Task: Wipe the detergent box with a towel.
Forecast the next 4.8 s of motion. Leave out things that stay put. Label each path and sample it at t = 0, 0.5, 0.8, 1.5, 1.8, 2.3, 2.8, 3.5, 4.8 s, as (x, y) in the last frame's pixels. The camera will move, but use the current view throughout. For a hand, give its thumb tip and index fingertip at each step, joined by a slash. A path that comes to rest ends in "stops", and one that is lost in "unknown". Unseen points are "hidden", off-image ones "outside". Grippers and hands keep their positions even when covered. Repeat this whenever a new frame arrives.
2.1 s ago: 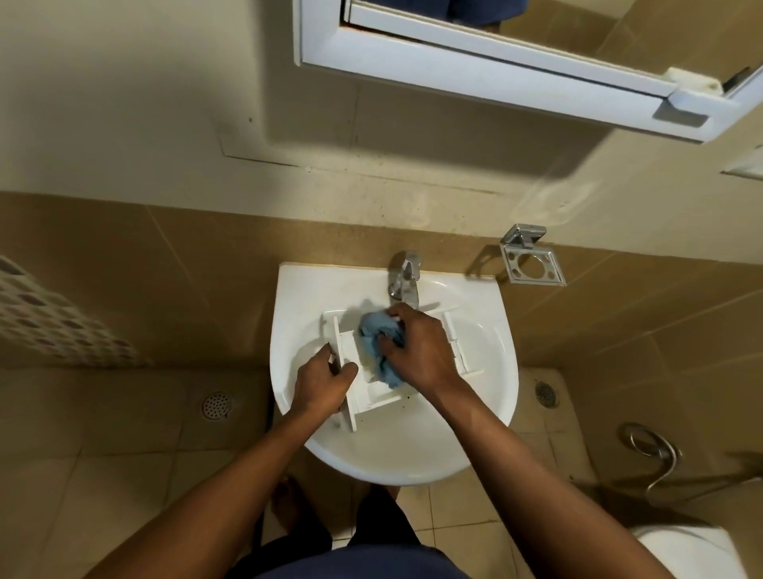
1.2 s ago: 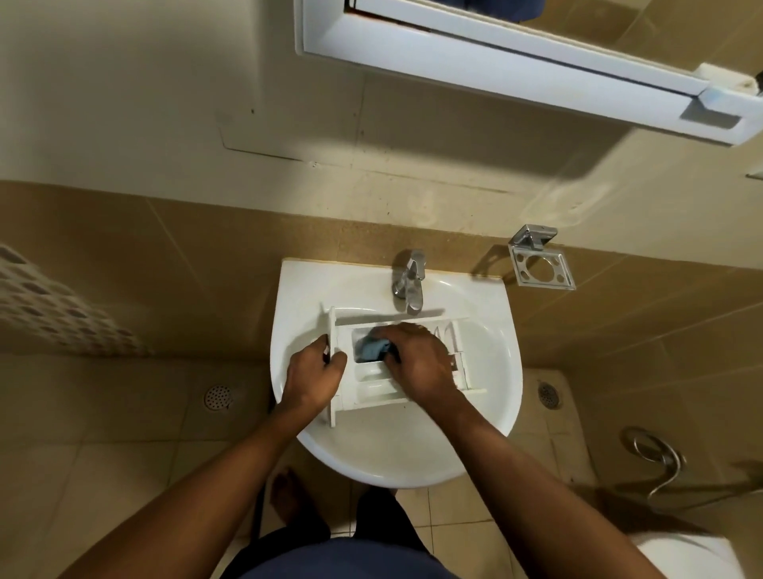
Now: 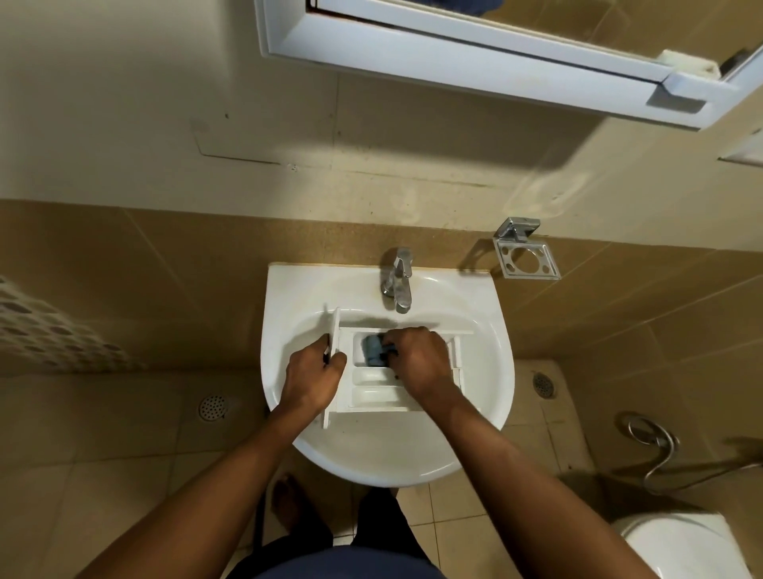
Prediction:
white detergent drawer: (391, 370) (392, 368) (395, 374) (395, 374) (388, 368) (375, 360) (385, 363) (387, 363) (391, 357)
blue cloth towel: (376, 350) (363, 351) (399, 355) (365, 352) (375, 344) (377, 336) (401, 332) (405, 331) (393, 358)
left hand: (336, 351)/(342, 350) (335, 353)/(342, 346) (340, 355)/(346, 348) (341, 355)/(344, 344) (328, 357)/(331, 333) (316, 355)/(323, 344) (322, 356)/(327, 343) (326, 349)/(334, 345) (337, 342)/(339, 351)
right hand: (392, 354)/(384, 347) (381, 365)/(360, 359) (412, 358)/(401, 355) (380, 362)/(361, 357) (390, 328)/(377, 312) (388, 341)/(375, 336) (415, 329)/(400, 321) (419, 342)/(409, 327) (394, 365)/(398, 363)

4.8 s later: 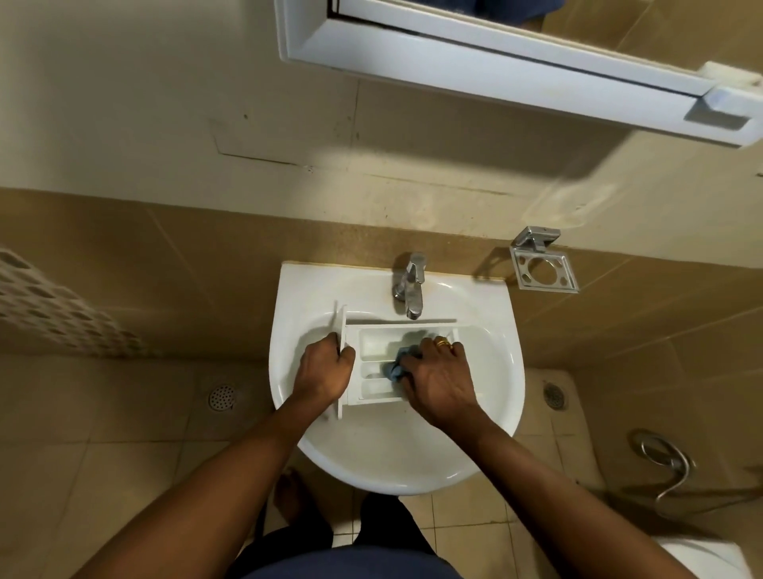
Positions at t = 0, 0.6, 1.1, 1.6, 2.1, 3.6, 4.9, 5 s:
blue cloth towel: (401, 364) (404, 361) (390, 364) (414, 367) (439, 352) (410, 391) (376, 389) (402, 388)
right hand: (400, 372)/(405, 370) (372, 368)/(379, 373) (363, 378)/(368, 377) (418, 389)/(412, 372) (407, 388)/(404, 386) (429, 379)/(418, 389) (388, 402)/(393, 390) (416, 398)/(420, 383)

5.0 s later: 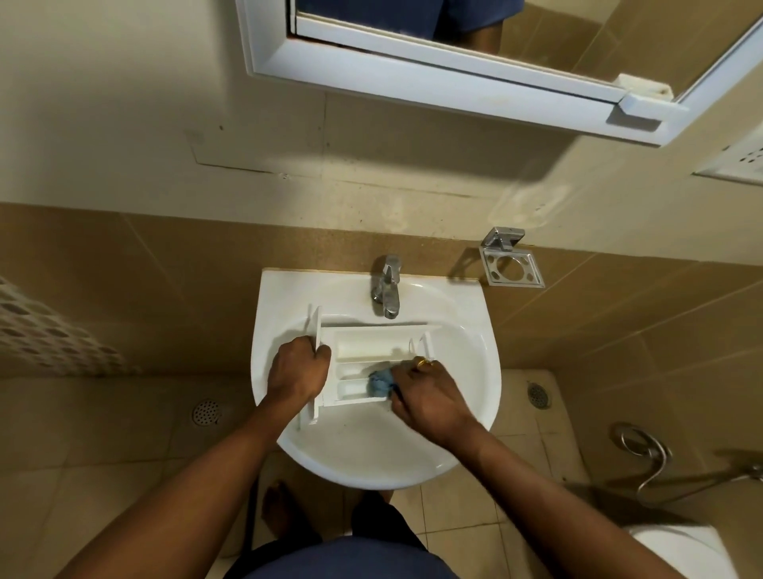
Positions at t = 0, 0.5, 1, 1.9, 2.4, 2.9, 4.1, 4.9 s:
white detergent drawer: (373, 364) (365, 355) (364, 349) (372, 361) (373, 365) (380, 369) stops
blue cloth towel: (381, 383) (343, 379) (343, 382) (427, 374) (418, 387) (429, 359) (431, 348) (419, 349)
right hand: (395, 392)/(399, 379) (349, 391)/(347, 378) (324, 418)/(315, 391) (430, 394)/(426, 378) (430, 396)/(419, 396) (438, 368)/(426, 362) (439, 349)/(430, 335) (423, 361)/(427, 352)

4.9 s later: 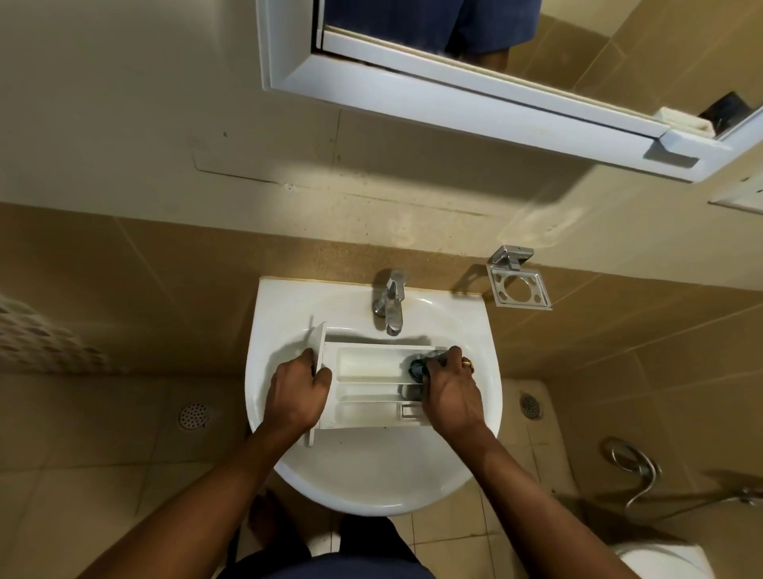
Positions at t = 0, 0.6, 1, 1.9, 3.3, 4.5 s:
white detergent drawer: (383, 386) (378, 386) (379, 386) (385, 377) (382, 386) (404, 367)
blue cloth towel: (422, 369) (410, 393) (345, 389) (409, 385) (415, 402) (471, 393)
left hand: (321, 365)/(322, 372) (320, 361)/(327, 371) (327, 350)/(330, 371) (341, 374)/(337, 364) (341, 372)/(323, 376) (375, 404)/(339, 343)
right hand: (426, 382)/(430, 372) (408, 403)/(402, 399) (353, 378)/(352, 376) (401, 396)/(406, 374) (426, 386)/(420, 367) (446, 363)/(451, 351)

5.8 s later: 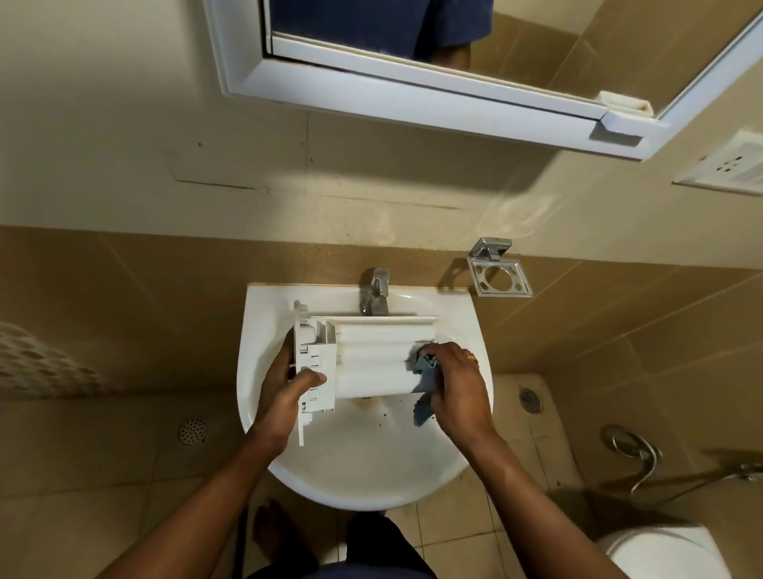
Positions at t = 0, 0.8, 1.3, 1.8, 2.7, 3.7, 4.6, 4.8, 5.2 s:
white detergent drawer: (367, 359) (374, 363) (366, 368) (380, 359) (366, 350) (376, 356) (380, 375) (389, 388) (375, 377)
blue cloth towel: (426, 380) (453, 340) (402, 334) (357, 313) (403, 364) (441, 323) (453, 354) (452, 364) (348, 318)
left hand: (318, 380)/(318, 344) (323, 381)/(309, 328) (320, 381)/(310, 325) (342, 354)/(341, 334) (317, 329)/(324, 329) (334, 398)/(325, 359) (316, 349)/(338, 361) (324, 360)/(331, 344) (321, 354)/(325, 332)
right hand: (434, 386)/(421, 359) (462, 327)/(461, 311) (422, 340)/(408, 322) (371, 321)/(366, 304) (416, 349)/(419, 332) (452, 311)/(440, 317) (460, 334)/(438, 341) (450, 323)/(443, 360) (364, 327)/(361, 323)

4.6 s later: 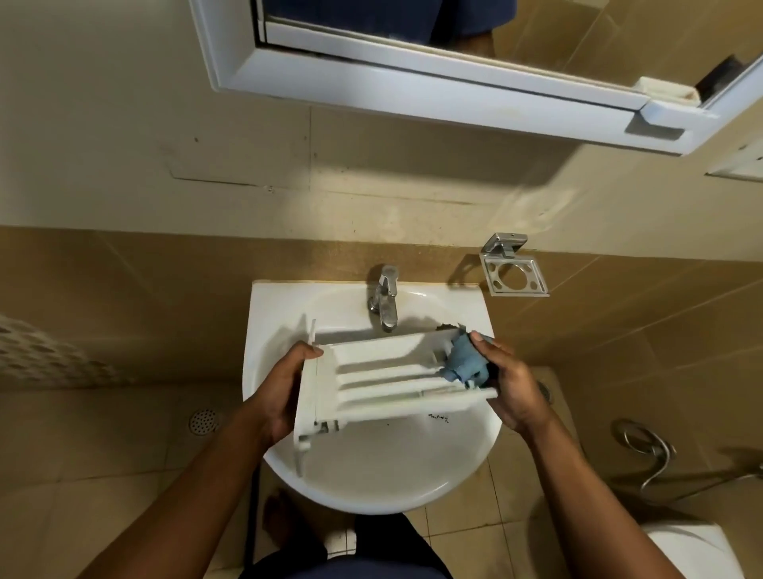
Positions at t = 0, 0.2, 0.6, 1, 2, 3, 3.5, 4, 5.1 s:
white detergent drawer: (389, 380) (397, 394) (383, 382) (389, 390) (387, 382) (386, 393) stops
blue cloth towel: (465, 359) (464, 370) (355, 323) (406, 365) (425, 348) (443, 317) (455, 365) (505, 374) (511, 351)
left hand: (322, 353)/(344, 365) (330, 365)/(337, 346) (327, 359)/(332, 334) (349, 363)/(328, 324) (352, 356)/(329, 349) (424, 299)/(409, 248) (428, 338)/(432, 310) (506, 352)/(494, 325) (458, 332)/(503, 331)
right hand: (472, 338)/(449, 345) (461, 328)/(454, 366) (371, 333)/(368, 328) (428, 373)/(423, 361) (449, 331)/(441, 326) (461, 329)/(465, 291) (487, 364)/(493, 339) (562, 356)/(550, 348) (558, 369)/(557, 343)

